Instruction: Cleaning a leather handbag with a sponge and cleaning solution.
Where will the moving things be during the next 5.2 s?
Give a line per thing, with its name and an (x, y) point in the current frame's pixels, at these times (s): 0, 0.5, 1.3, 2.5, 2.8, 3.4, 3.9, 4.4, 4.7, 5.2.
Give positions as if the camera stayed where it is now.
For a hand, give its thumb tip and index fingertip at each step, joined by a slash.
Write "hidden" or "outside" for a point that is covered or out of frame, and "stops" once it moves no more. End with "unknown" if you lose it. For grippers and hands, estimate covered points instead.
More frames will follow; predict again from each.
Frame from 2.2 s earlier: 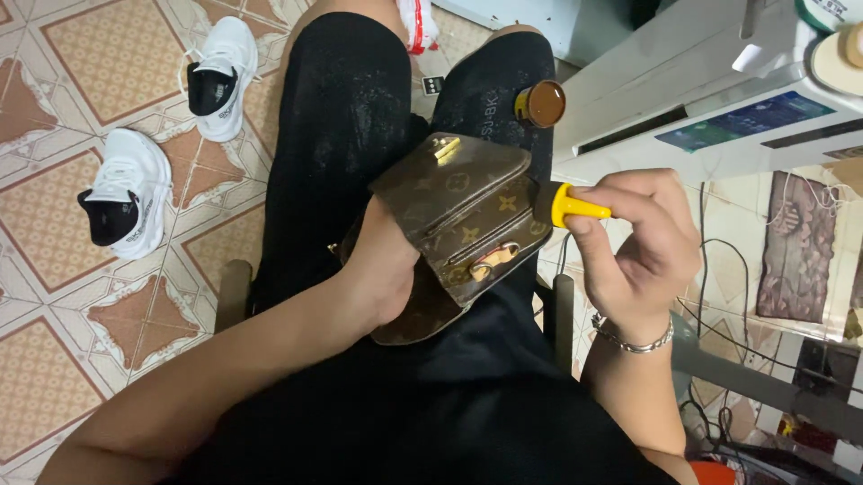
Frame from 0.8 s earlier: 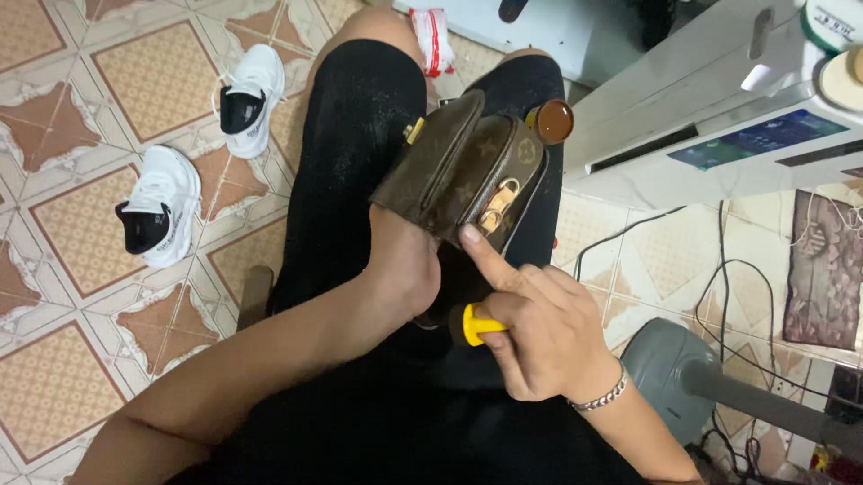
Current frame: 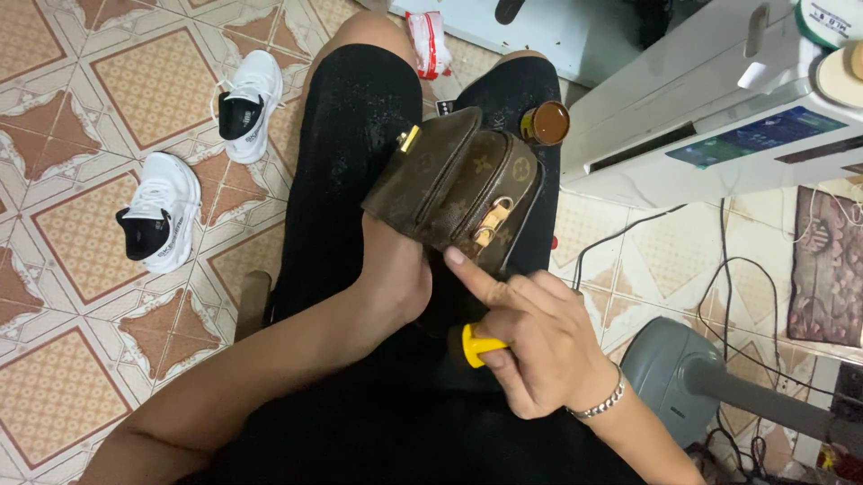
brown monogram leather handbag: (456, 199) (455, 223) (464, 236) (467, 241) (462, 241) (462, 239) (472, 229) (456, 232) (435, 222) (460, 193)
yellow-handled sponge applicator: (472, 345) (592, 218) (565, 197) (504, 252) (508, 243) (536, 244) (525, 261) (662, 198) (575, 171) (576, 177)
left hand: (424, 182)/(434, 163) (427, 197)/(437, 182) (439, 214)/(446, 197) (459, 211)/(455, 192) (455, 211)/(457, 194) (434, 205)/(454, 198) (446, 206)/(450, 190) (434, 202)/(450, 197) (416, 203)/(433, 229) (442, 231)/(450, 181)
right hand: (479, 338)/(493, 331) (594, 223)/(611, 215) (570, 206)/(585, 194) (532, 249)/(516, 243) (536, 244)/(524, 236) (562, 245)/(558, 236) (544, 275)/(541, 253) (666, 205)/(660, 201) (598, 173)/(576, 161) (596, 176)/(575, 170)

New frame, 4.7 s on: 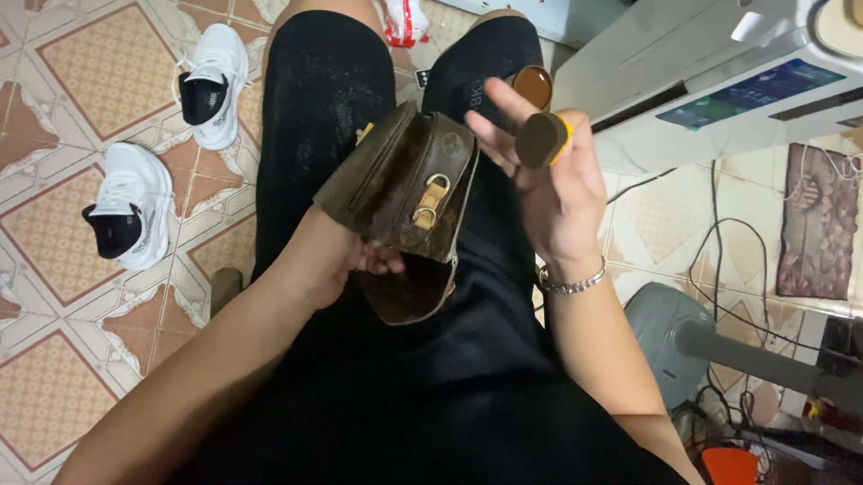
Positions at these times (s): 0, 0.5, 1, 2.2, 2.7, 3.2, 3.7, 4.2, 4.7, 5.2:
brown monogram leather handbag: (405, 202) (423, 171) (423, 181) (426, 160) (427, 166) (429, 164) (428, 167) (427, 170) (426, 156) (392, 154)
yellow-handled sponge applicator: (545, 140) (546, 147) (558, 74) (448, 206) (463, 186) (583, 63) (517, 83) (542, 75) (518, 146) (560, 106)
left hand: (382, 183)/(404, 210) (405, 213)/(413, 157) (415, 205)/(414, 164) (413, 185)/(413, 160) (406, 179)/(414, 164) (402, 177)/(409, 159) (406, 179)/(413, 167) (405, 179)/(413, 167) (405, 172)/(409, 162) (357, 161)/(372, 141)
right hand: (568, 141)/(546, 130) (567, 145)/(546, 139) (564, 84)/(573, 72) (479, 205)/(466, 195) (483, 189)/(472, 170) (586, 95)/(593, 84) (541, 87)/(536, 82) (557, 79)/(564, 60) (538, 145)/(543, 130) (570, 114)/(576, 98)

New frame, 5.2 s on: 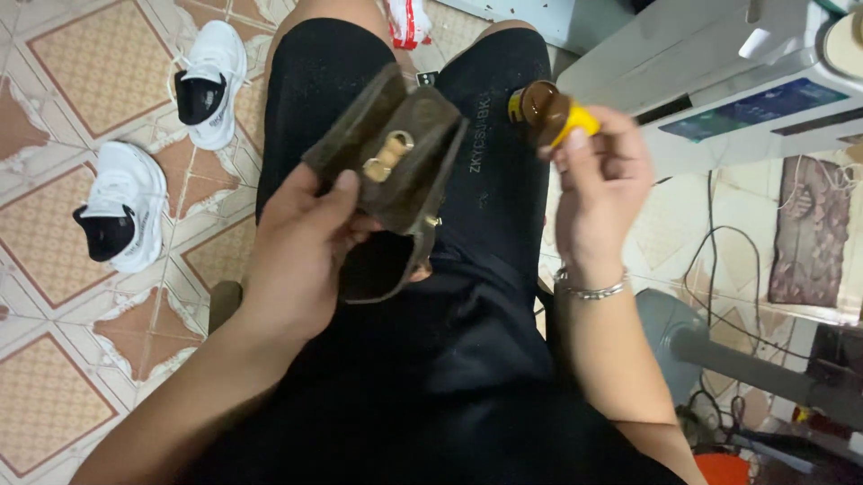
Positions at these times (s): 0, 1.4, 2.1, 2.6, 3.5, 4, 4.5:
brown monogram leather handbag: (391, 168) (386, 169) (412, 190) (416, 185) (436, 182) stops
yellow-handled sponge applicator: (566, 123) (462, 168) (511, 163) (473, 213) (451, 237) (483, 189) (451, 232)
left hand: (354, 176)/(370, 153) (353, 181)/(369, 160) (382, 201)/(392, 181) (391, 199)/(397, 172) (414, 196)/(414, 182) stops
right hand: (576, 132)/(583, 115) (465, 182)/(475, 166) (515, 185)/(528, 169) (501, 208)/(496, 197) (477, 257)/(471, 245) (501, 223)/(484, 206) (494, 248)/(465, 236)

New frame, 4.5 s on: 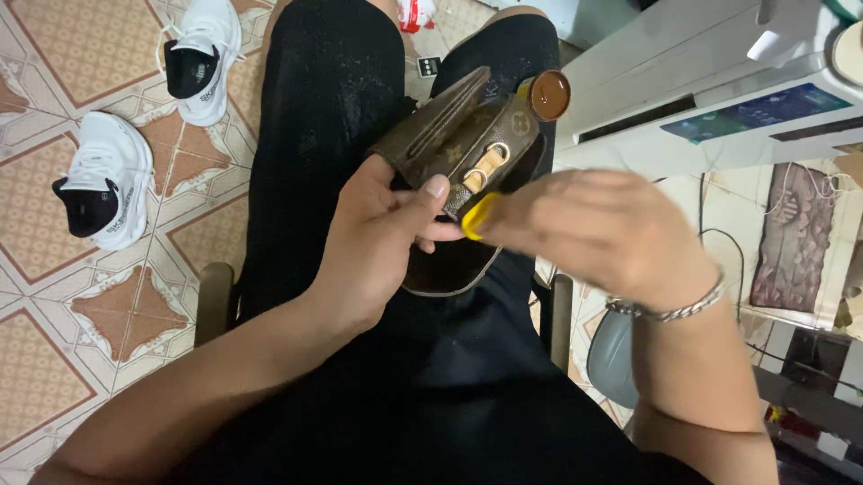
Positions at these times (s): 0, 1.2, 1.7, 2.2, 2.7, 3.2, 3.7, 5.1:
brown monogram leather handbag: (461, 159) (468, 156) (469, 164) (472, 166) (466, 168) (457, 177) (464, 180) (455, 181)
yellow-handled sponge applicator: (479, 216) (497, 225) (526, 197) (524, 207) (542, 167) (566, 122) (546, 183) (533, 176)
left hand: (439, 178)/(439, 160) (454, 179)/(448, 160) (459, 182)/(452, 167) (457, 185)/(451, 170) (449, 187)/(445, 170) (432, 186)/(430, 164) (449, 195)/(446, 171) (442, 197)/(436, 165)
right hand: (522, 235)/(494, 221) (507, 233)/(501, 217) (530, 199)/(533, 184) (533, 210)/(529, 197) (544, 169)/(548, 157) (580, 126)/(593, 117) (562, 193)/(561, 180) (574, 175)/(550, 175)

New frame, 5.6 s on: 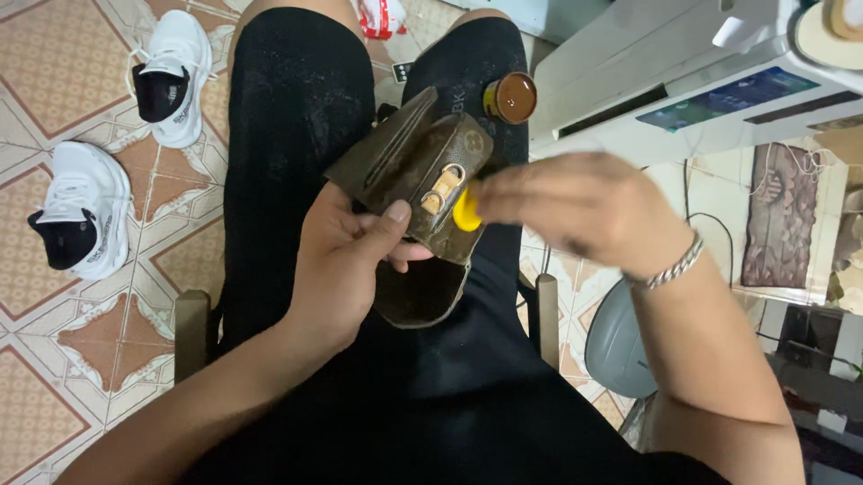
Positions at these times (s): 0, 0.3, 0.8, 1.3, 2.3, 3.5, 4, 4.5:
brown monogram leather handbag: (415, 189) (409, 190) (414, 189) (415, 191) (420, 187) (345, 152) (339, 158) (340, 149)
yellow-handled sponge applicator: (468, 206) (468, 191) (489, 163) (466, 209) (457, 269) (398, 179) (380, 171) (374, 186)
left hand: (401, 204)/(397, 172) (396, 204)/(392, 174) (396, 207)/(392, 174) (398, 206)/(395, 176) (399, 204)/(399, 180) (350, 212)/(329, 186) (347, 178)/(367, 169) (312, 147)/(339, 131)
right hand: (510, 202)/(489, 198) (510, 197)/(487, 186) (526, 164)/(507, 159) (508, 222)/(483, 208) (523, 264)/(507, 256) (408, 197)/(417, 175) (393, 188)/(398, 169) (398, 205)/(411, 186)

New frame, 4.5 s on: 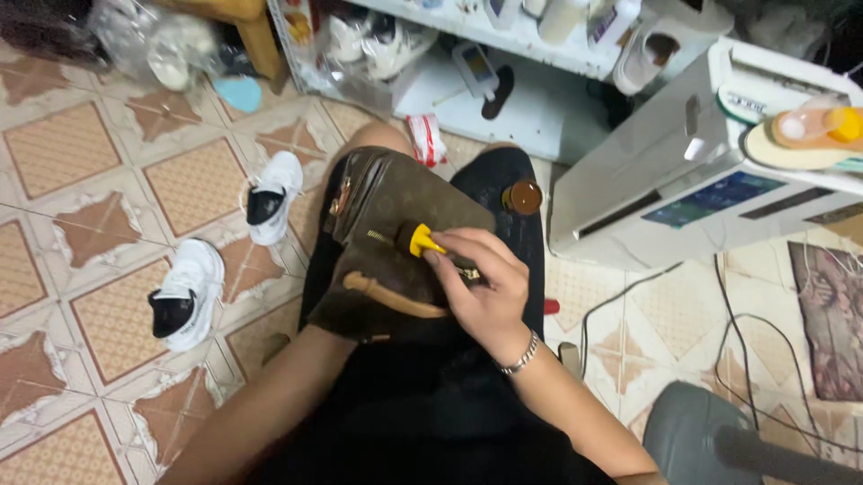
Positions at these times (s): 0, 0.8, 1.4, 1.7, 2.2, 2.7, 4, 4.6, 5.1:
brown monogram leather handbag: (394, 242) (452, 231) (447, 257) (446, 261) (442, 272) (448, 280) hidden hidden hidden
yellow-handled sponge applicator: (418, 240) (495, 222) (498, 208) (513, 173) (475, 228) (449, 248) (545, 269) (525, 280) (548, 218)
left hand: (375, 241)/(394, 230) (375, 182)/(396, 173) (391, 188)/(413, 181) (398, 197)/(421, 191) (398, 224)/(419, 219) (426, 256)/(456, 251) unknown
right hand: (433, 253)/(440, 238) (530, 219)/(548, 199) (528, 227)/(533, 209) (531, 209)/(533, 189) (526, 228)/(506, 214) (517, 246)/(485, 234) (578, 259)/(585, 246) (559, 275)/(563, 261) (573, 226)/(580, 216)

